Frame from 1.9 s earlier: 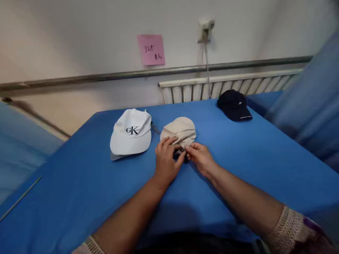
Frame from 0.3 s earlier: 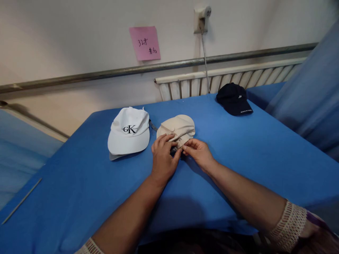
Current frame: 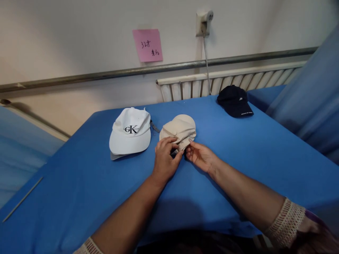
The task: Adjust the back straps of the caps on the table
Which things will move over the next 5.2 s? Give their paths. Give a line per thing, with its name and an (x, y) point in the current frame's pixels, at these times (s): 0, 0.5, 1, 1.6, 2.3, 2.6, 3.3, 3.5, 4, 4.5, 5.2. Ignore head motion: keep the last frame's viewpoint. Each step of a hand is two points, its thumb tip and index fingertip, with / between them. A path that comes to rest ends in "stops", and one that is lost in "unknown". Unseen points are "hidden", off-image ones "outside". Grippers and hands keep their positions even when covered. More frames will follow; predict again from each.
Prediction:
left hand: (181, 151)/(179, 150) (181, 152)/(177, 151) (184, 154)/(181, 154) (182, 151)/(178, 152) (184, 152)/(181, 153) (183, 153)/(179, 141) (179, 148)/(180, 152) (180, 148)/(180, 153) (181, 149)/(181, 154) (181, 150)/(178, 156) (180, 148)/(180, 153)
right hand: (188, 142)/(188, 142) (185, 146)/(186, 142) (186, 148)/(189, 144) (187, 148)/(188, 142) (186, 146)/(187, 144) (185, 147)/(185, 143) (185, 147)/(186, 146) (185, 147)/(187, 147) (184, 149)/(186, 148) (182, 151)/(183, 150) (184, 150)/(185, 147)

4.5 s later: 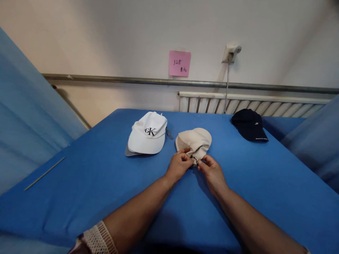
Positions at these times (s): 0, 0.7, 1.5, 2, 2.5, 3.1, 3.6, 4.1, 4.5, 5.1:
left hand: (193, 159)/(190, 164) (194, 157)/(193, 162) (198, 162)/(197, 159) (199, 162)/(198, 157) (197, 162)/(198, 159) (197, 161)/(196, 158) (197, 161)/(198, 159) (198, 160)/(198, 157) (200, 165)/(202, 157) (194, 160)/(199, 155)
right hand: (196, 160)/(197, 159) (199, 160)/(199, 157) (205, 157)/(209, 159) (203, 158)/(205, 159) (202, 158)/(205, 160) (202, 158)/(204, 160) (201, 160)/(204, 160) (203, 159)/(204, 158) stops

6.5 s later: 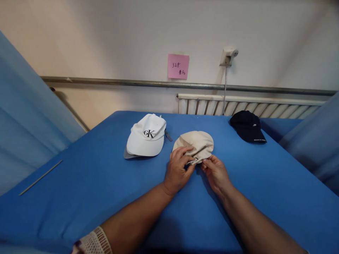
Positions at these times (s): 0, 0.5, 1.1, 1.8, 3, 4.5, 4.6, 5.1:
left hand: (193, 163)/(195, 161) (191, 165)/(197, 164) (189, 167)/(196, 165) (198, 170)/(200, 164) (193, 159)/(196, 162) (193, 159)/(195, 162) (190, 155)/(192, 161) (193, 157)/(193, 167)
right hand: (202, 159)/(205, 158) (199, 160)/(197, 161) (201, 156)/(197, 156) (205, 154)/(198, 154) (197, 162)/(198, 160) (203, 159)/(203, 159) (200, 162)/(202, 159) (197, 163)/(193, 161)

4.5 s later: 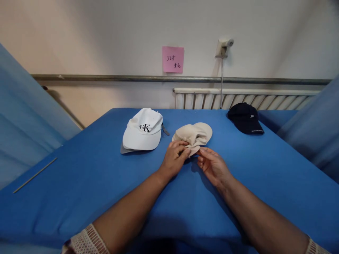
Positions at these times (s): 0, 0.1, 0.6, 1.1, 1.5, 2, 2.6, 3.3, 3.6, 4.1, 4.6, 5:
beige baseball cap: (192, 138) (191, 138) (191, 142) (191, 141) (191, 141) (191, 140) (191, 141) (190, 140) (194, 138) (195, 139) (195, 140) (197, 142)
left hand: (190, 150)/(191, 154) (187, 147)/(189, 153) (189, 148)/(190, 159) (195, 159)/(192, 162) (189, 153)/(191, 154) (186, 147)/(189, 150) (192, 156)/(192, 155) (190, 157)/(195, 156) (188, 157)/(192, 156) (185, 156)/(189, 156) (184, 156)/(188, 154) (180, 154)/(180, 139)
right hand: (199, 150)/(199, 150) (197, 153)/(198, 150) (194, 154)/(189, 153) (196, 153)/(193, 155) (196, 155)/(192, 155) (201, 154)/(196, 154) (198, 155)/(197, 152) (195, 150)/(191, 157) (199, 149)/(198, 147) (199, 151)/(199, 146) (199, 153)/(199, 146) (206, 157)/(203, 143)

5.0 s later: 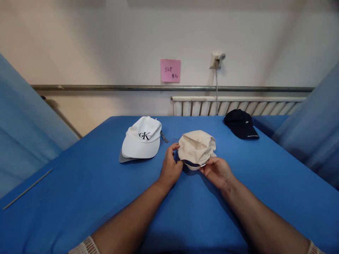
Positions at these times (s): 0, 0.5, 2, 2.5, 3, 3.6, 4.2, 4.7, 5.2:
left hand: (180, 161)/(180, 147) (186, 161)/(184, 156) (188, 160)/(187, 162) (188, 161)/(187, 162) (191, 169)/(190, 165) (191, 170)/(191, 166) (190, 171)/(192, 166) (190, 171)/(192, 166) (183, 165)/(185, 164)
right hand: (206, 163)/(202, 149) (199, 163)/(195, 157) (193, 161)/(196, 160) (204, 164)/(200, 162) (196, 170)/(195, 166) (195, 168)/(194, 165) (200, 168)/(195, 166) (194, 170)/(193, 166) (206, 170)/(201, 166)

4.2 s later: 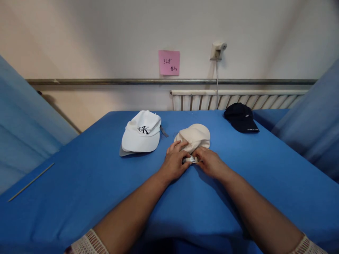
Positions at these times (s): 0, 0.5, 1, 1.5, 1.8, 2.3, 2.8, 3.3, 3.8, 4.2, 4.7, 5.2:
beige baseball cap: (193, 140) (193, 141) (196, 141) (196, 142) (195, 142) (197, 140) (199, 141) (198, 145) (193, 150) stops
left hand: (189, 164)/(191, 159) (190, 164)/(191, 159) (182, 158)/(185, 157) (182, 151)/(179, 148) (181, 150)/(177, 146) (182, 148)/(182, 146) (183, 149)/(184, 146) (179, 147)/(179, 143) (177, 148)/(178, 144) (179, 149)/(179, 145) (180, 151)/(180, 147) (182, 151)/(182, 148)
right hand: (199, 161)/(194, 159) (193, 163)/(192, 159) (205, 163)/(200, 159) (193, 160)/(193, 159) (199, 157)/(197, 156) (206, 152)/(204, 149) (199, 152)/(202, 153) (205, 160)/(200, 160) (205, 152)/(204, 145) (204, 152)/(202, 148) (207, 149)/(208, 147) (207, 138)/(208, 133)

